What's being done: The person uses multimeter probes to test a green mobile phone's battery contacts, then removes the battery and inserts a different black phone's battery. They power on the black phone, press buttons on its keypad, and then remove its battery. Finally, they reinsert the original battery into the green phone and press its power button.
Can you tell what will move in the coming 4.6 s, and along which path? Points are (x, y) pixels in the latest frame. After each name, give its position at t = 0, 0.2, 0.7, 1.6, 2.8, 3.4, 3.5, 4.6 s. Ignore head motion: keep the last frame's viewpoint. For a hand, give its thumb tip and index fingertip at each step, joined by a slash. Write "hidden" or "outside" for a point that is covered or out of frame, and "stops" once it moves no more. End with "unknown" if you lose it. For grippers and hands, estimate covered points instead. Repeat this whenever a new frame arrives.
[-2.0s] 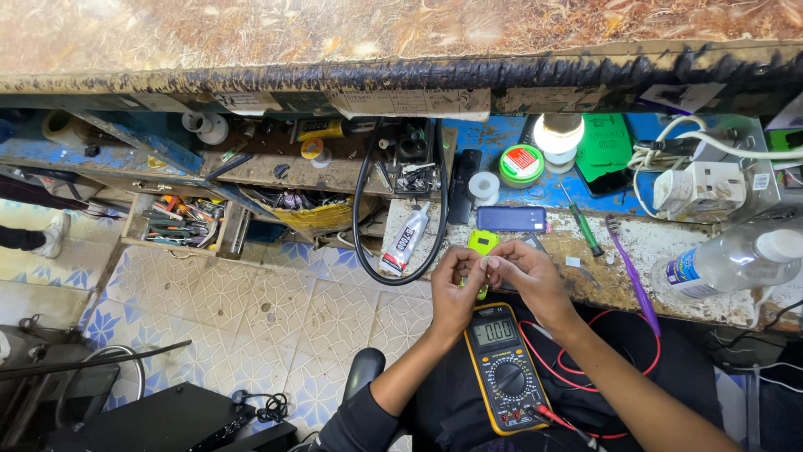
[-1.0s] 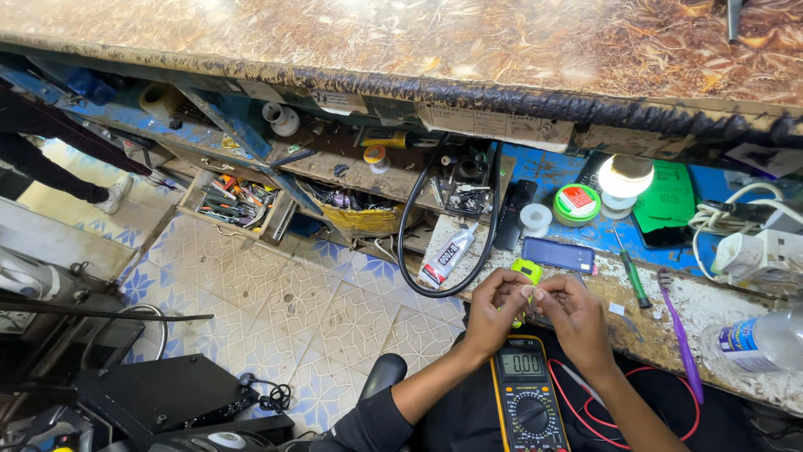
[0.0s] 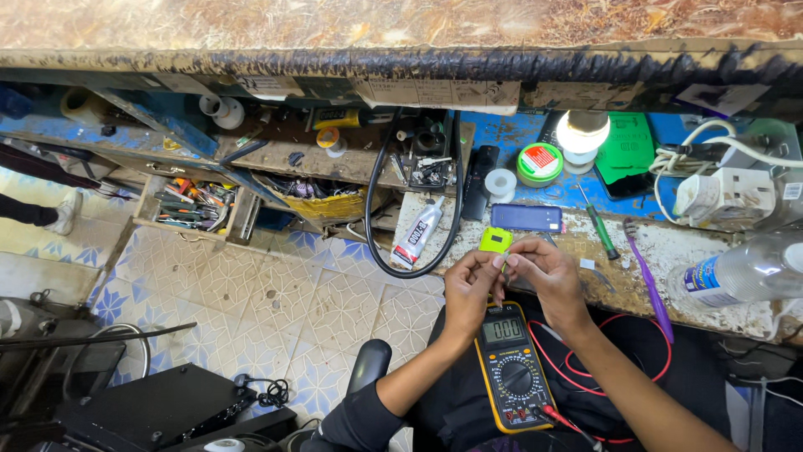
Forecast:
left hand: (499, 264)/(504, 270) (501, 264)/(502, 259) (503, 288)/(474, 263) (492, 267)/(493, 263) (477, 261)/(473, 244) (486, 297)/(474, 255) stops
right hand: (512, 265)/(511, 259) (518, 258)/(515, 252) (512, 259)/(511, 250) (507, 267)/(504, 261) (505, 260)/(506, 258) (494, 262)/(497, 261) stops

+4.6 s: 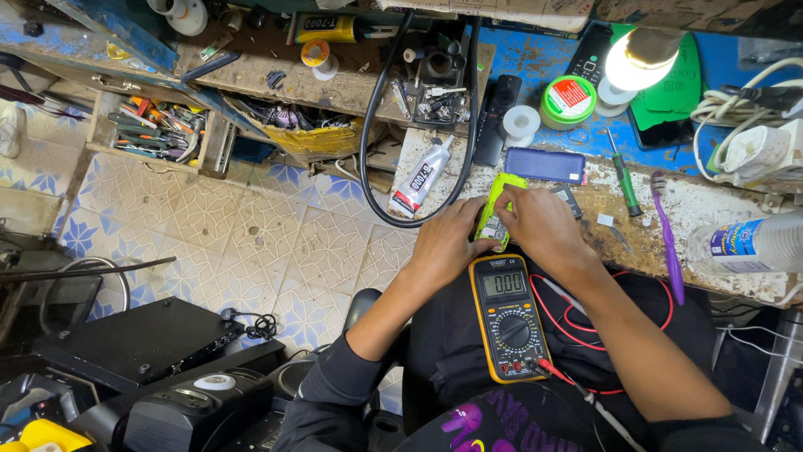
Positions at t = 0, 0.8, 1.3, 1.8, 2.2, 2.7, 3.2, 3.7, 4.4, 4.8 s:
lime green mobile phone: (499, 211) (500, 212) (499, 211) (498, 211) (499, 211) (500, 211) (505, 212) (516, 220) (515, 245) (515, 246)
left hand: (498, 254)/(486, 206) (497, 252)/(487, 207) (493, 253)/(486, 207) (495, 253)/(487, 206) (496, 252)/(486, 206) (496, 252)/(487, 202) (497, 255)/(486, 222) (497, 223)/(507, 207) (498, 229)/(521, 194) (500, 235)/(521, 191)
right hand: (507, 216)/(506, 217) (513, 229)/(498, 218) (516, 239)/(494, 214) (506, 237)/(499, 220) (506, 237)/(500, 220) (509, 233)/(504, 220) (517, 221)/(538, 184) (524, 233)/(535, 200) (516, 253)/(510, 258) (518, 245)/(510, 262)

